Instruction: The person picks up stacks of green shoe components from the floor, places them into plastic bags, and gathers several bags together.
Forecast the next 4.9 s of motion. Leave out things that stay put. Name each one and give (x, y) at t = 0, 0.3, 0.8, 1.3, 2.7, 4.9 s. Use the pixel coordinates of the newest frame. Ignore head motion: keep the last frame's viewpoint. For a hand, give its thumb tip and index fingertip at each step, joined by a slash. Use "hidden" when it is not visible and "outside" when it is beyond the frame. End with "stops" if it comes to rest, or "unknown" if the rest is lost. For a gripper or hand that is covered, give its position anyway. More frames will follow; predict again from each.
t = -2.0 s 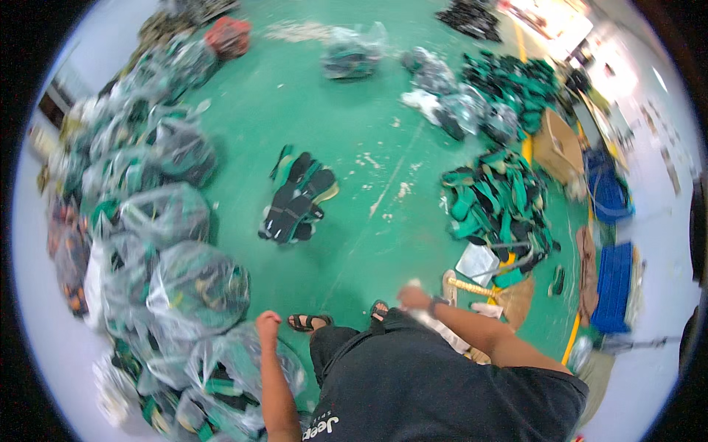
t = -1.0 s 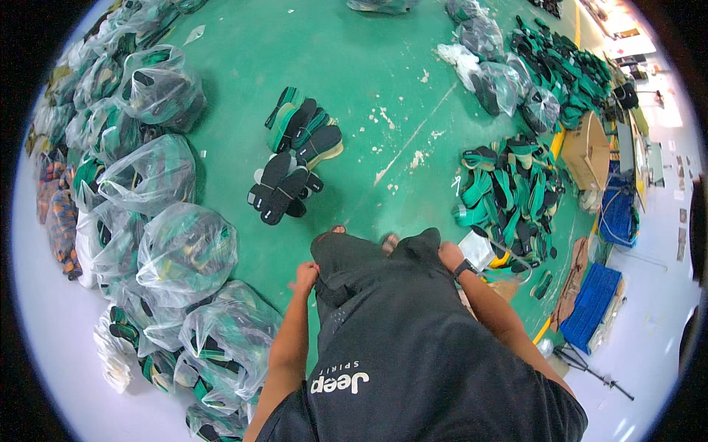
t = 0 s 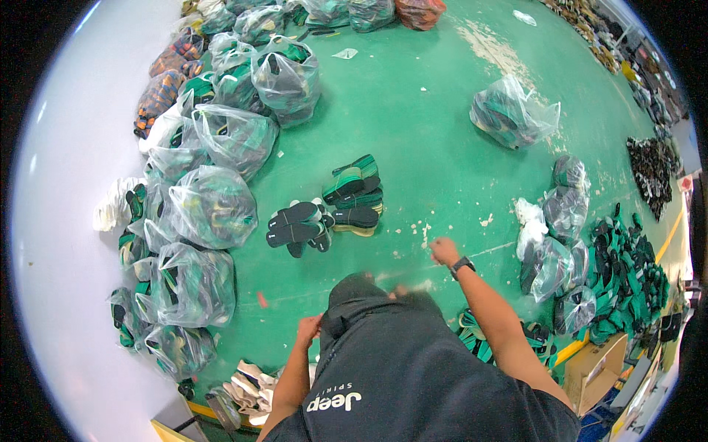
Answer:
left hand: (321, 316)/(323, 324) (340, 297)/(342, 301) (341, 271)/(343, 271) (354, 260)/(357, 258) (360, 242)/(363, 242) (320, 253)/(323, 252)
right hand: (431, 244)/(432, 251) (438, 241)/(442, 249) (476, 265)/(482, 269) (444, 177)/(450, 183) (436, 142)/(444, 147) (358, 156)/(363, 152)

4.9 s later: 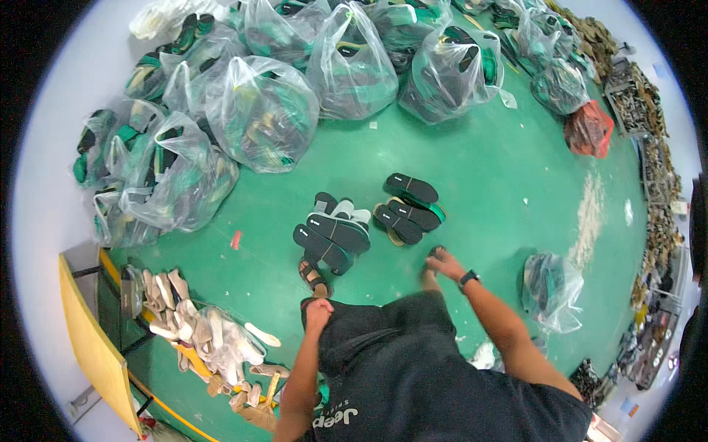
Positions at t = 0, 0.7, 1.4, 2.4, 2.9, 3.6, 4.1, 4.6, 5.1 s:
clear plastic bag with green string: (352, 66) (352, 66) (350, 59) (348, 63) (345, 67) (332, 83) (331, 80) (354, 65) (347, 71)
banded stack of green-black insoles: (322, 248) (318, 242) (321, 240) (312, 164) (322, 123) (333, 137) (338, 153) (334, 72) (329, 78)
left hand: (325, 306)/(328, 308) (235, 212)/(239, 213) (345, 30)/(342, 27) (290, 49)/(297, 54) (293, 54)/(299, 57) (286, 72)/(286, 79) (287, 66)/(291, 68) (285, 57)/(294, 61) (280, 63)/(294, 73)
right hand: (433, 263)/(438, 256) (332, 263)/(342, 255) (323, 238)/(331, 219) (334, 158)/(351, 152) (301, 156)/(319, 155) (319, 153)/(342, 148) (328, 160)/(351, 160) (337, 62)/(339, 70) (341, 60)/(342, 66)

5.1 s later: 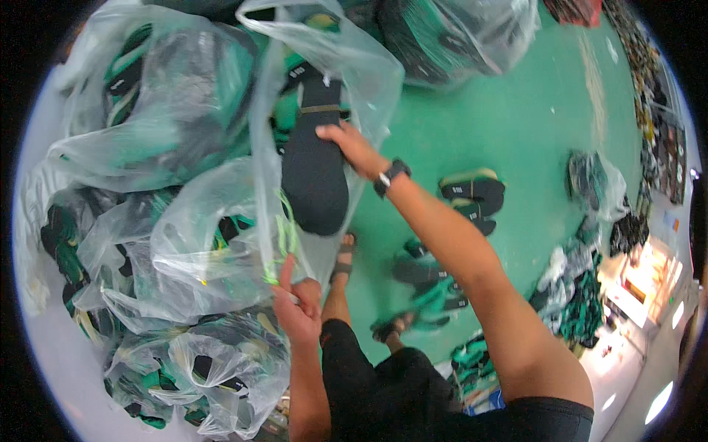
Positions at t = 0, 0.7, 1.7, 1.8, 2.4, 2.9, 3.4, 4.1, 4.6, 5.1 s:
clear plastic bag with green string: (326, 110) (370, 148) (345, 138) (351, 113) (348, 135) (366, 156) (352, 150) (351, 137) (343, 145) (346, 143)
banded stack of green-black insoles: (315, 152) (341, 102) (341, 102) (341, 102) hidden hidden hidden hidden hidden hidden
banded stack of green-black insoles: (420, 270) (427, 270) (403, 248) (365, 220) (390, 163) (390, 163) (390, 163) hidden hidden hidden
banded stack of green-black insoles: (434, 294) (434, 294) (434, 294) (434, 294) (434, 294) (434, 286) (425, 280) (304, 130) stops
left hand: (273, 287)/(299, 256) (303, 263)/(307, 246) (289, 272)/(289, 245) (288, 272)/(292, 243) (283, 267)/(293, 258) (288, 262)/(290, 246) (285, 270)/(276, 243) (268, 267)/(277, 251) (269, 266)/(267, 259) (274, 275)/(272, 246)
right hand: (332, 127)/(329, 124) (430, 285)/(429, 291) (439, 247)/(423, 237) (409, 206)/(388, 201) (399, 310)/(408, 300) (434, 285)/(443, 294) (442, 296)/(437, 282) (418, 293)/(423, 286) (416, 269)/(424, 253) (432, 279)/(421, 251)

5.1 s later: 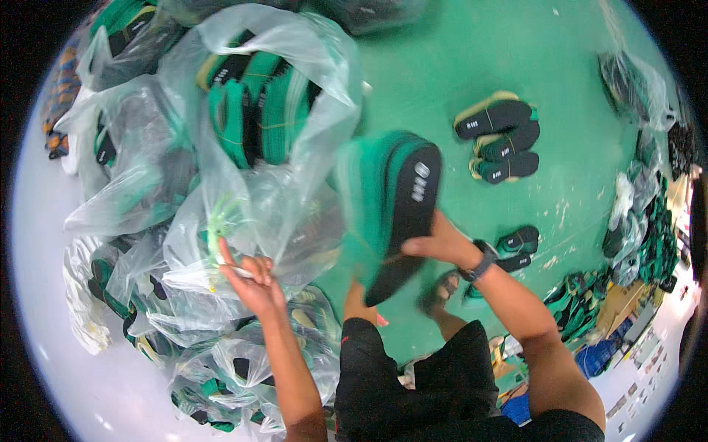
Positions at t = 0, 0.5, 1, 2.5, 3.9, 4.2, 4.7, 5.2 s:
clear plastic bag with green string: (263, 116) (256, 136) (299, 130) (290, 110) (281, 110) (298, 100) (279, 101) (255, 105)
banded stack of green-black insoles: (393, 210) (273, 80) hidden hidden hidden hidden hidden hidden
banded stack of green-black insoles: (511, 263) (511, 263) (511, 263) (511, 263) (511, 263) (511, 263) (488, 269) (235, 151)
left hand: (219, 268)/(226, 241) (218, 270)/(230, 265) (234, 263)/(241, 256) (244, 257)/(248, 248) (233, 255)/(229, 239) (246, 247)/(243, 239) (228, 252)/(229, 239) (200, 269)/(205, 243)
right hand: (404, 243)/(392, 207) (362, 96)/(366, 71) (453, 249)/(465, 223) (450, 166)/(448, 154) (492, 268)/(503, 287) (491, 267)/(502, 283) (485, 272)/(481, 271) (260, 167)/(257, 148)

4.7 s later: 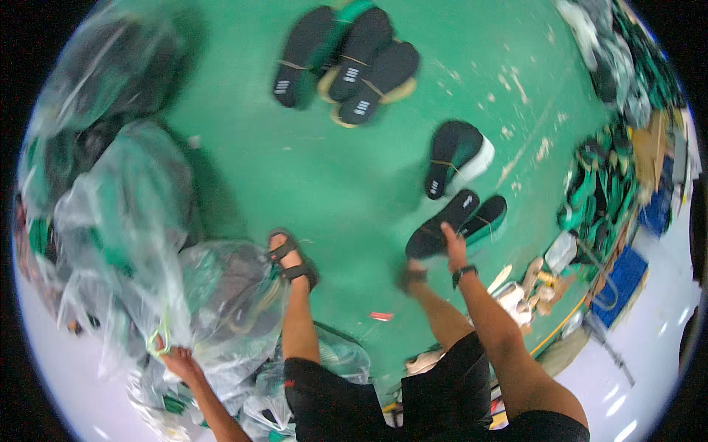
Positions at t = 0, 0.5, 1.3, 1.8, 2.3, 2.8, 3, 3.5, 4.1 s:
clear plastic bag with green string: (127, 221) (100, 254) (141, 218) (142, 222) (121, 257) (91, 261) (99, 239) (117, 220) (104, 221)
banded stack of green-black insoles: (442, 224) (83, 315) hidden hidden (123, 286) hidden hidden hidden hidden
banded stack of green-black-white insoles: (456, 156) (456, 156) (456, 156) (447, 150) (240, 292) (101, 262) stops
left hand: (160, 347)/(160, 337) (141, 370)/(142, 350) (169, 350)/(172, 344) (167, 359)/(165, 353) (143, 374)/(145, 363) (126, 372)/(128, 359) (128, 368)/(130, 352) (148, 364)/(155, 366) (157, 356)/(156, 354)
right hand: (444, 227)/(446, 225) (94, 315)/(103, 293) (428, 202)/(457, 195) (436, 155)/(478, 153) (233, 317)/(240, 270) (86, 228)/(85, 185) unknown

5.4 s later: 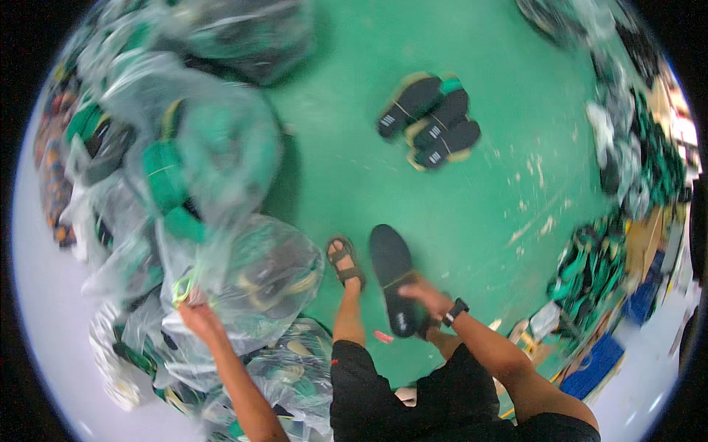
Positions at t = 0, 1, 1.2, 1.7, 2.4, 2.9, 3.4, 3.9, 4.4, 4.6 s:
clear plastic bag with green string: (199, 155) (199, 154) (206, 154) (195, 151) (215, 152) (226, 126) stops
banded stack of green-black insoles: (395, 278) (156, 112) hidden hidden hidden hidden hidden hidden hidden hidden
left hand: (180, 299)/(184, 291) (162, 267)/(167, 258) (146, 227)/(154, 220) (148, 255)/(154, 250) (171, 269)/(177, 279) (286, 286)/(281, 296) (559, 182)/(565, 184) (551, 74)/(548, 76) outside outside
right hand: (403, 292)/(400, 274) (160, 90)/(152, 64) (192, 89)/(187, 72) (188, 78)/(197, 80) (436, 126)/(439, 127) (516, 330)/(514, 335) (592, 271)/(586, 279) (628, 98)/(624, 101) (626, 64)/(628, 68) (613, 42)/(623, 48)

